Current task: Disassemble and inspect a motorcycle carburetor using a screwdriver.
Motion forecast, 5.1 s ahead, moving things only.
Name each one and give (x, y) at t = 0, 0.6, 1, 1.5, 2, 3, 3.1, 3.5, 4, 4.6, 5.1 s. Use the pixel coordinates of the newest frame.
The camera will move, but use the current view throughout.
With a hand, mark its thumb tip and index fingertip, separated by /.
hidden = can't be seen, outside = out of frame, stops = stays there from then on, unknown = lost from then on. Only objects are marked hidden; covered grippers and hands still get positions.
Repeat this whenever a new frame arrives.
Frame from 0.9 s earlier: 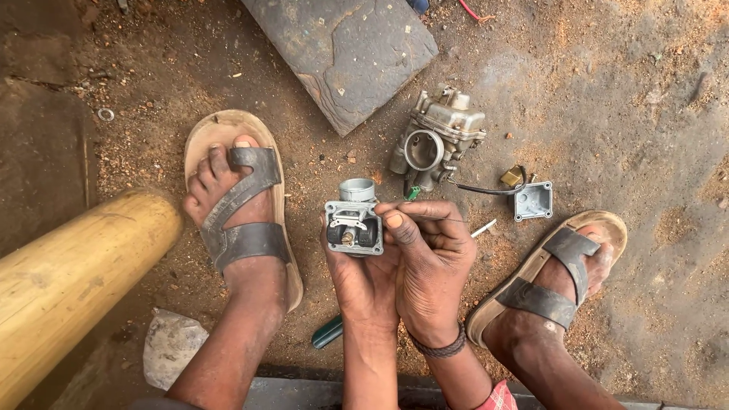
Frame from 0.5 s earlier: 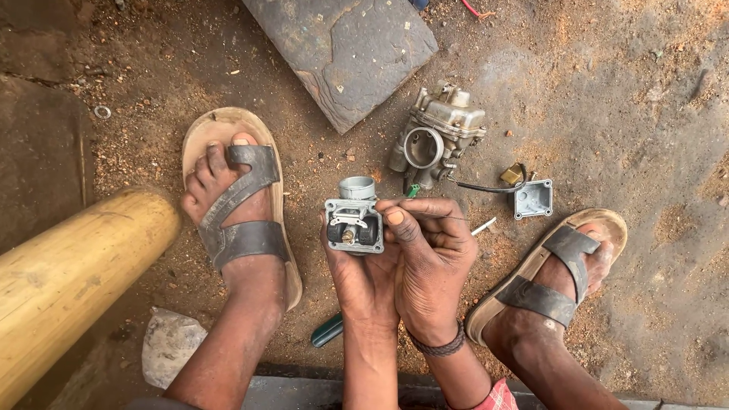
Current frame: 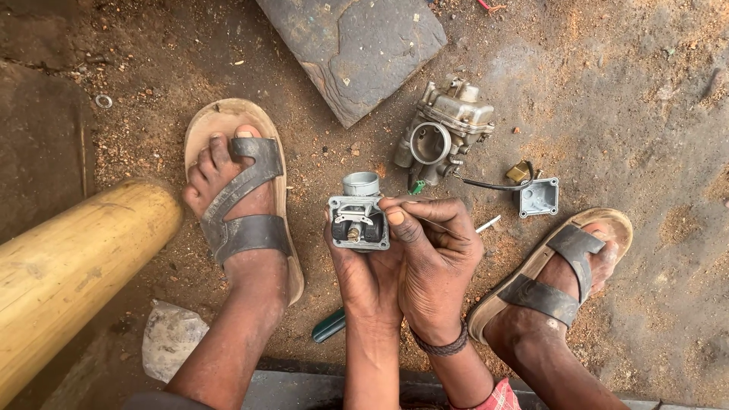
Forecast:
small silver carburetor body with black float: (359, 218) (358, 220) (356, 220) (357, 217) (356, 217) (362, 217) (362, 217) (364, 217) (366, 221) (301, 223) (306, 218)
thin metal wire: (424, 218) (428, 220) (422, 221) (420, 220) (418, 222) (418, 225) (417, 226) (415, 232) hidden hidden hidden
left hand: (330, 207)/(355, 200) (322, 204)/(347, 197) (320, 211)/(345, 203) (320, 215)/(345, 208) (318, 221)/(342, 215) (324, 230)/(347, 222) (329, 226)/(355, 218) (342, 219)/(375, 209) (345, 220)/(380, 209) (287, 225)/(319, 202) (289, 220)/(320, 204)
right hand: (396, 214)/(409, 209) (401, 213)/(412, 208) (395, 215)/(406, 209) (394, 211)/(403, 206) (390, 214)/(401, 209) (385, 218)/(406, 213) (385, 219)/(405, 214) (384, 219)/(403, 218) (414, 214)/(430, 208) (548, 163)/(554, 144) (550, 165)/(571, 128)

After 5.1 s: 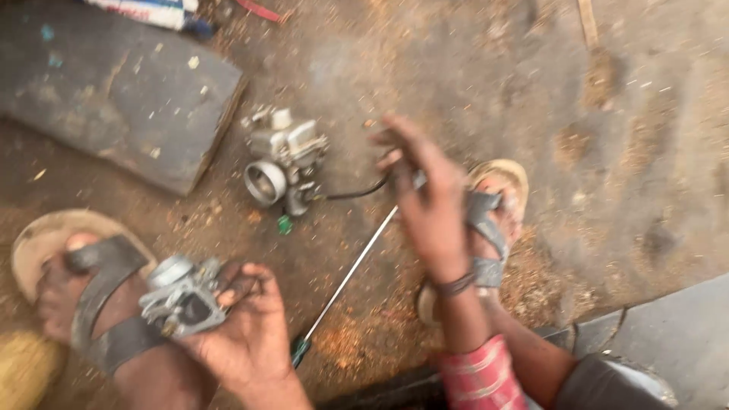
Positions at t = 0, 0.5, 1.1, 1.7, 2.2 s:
small silver carburetor body with black float: (182, 300) (109, 337) (94, 323) (193, 302) (250, 270)
left hand: (161, 312)/(195, 278) (82, 362)/(138, 313) (63, 353)/(127, 294) (135, 331)/(168, 288) (231, 302)/(204, 264)
right hand: (389, 156)/(388, 117) (462, 110)/(462, 127) (475, 138)/(471, 134) (338, 225)/(334, 208) (280, 292)/(262, 225)

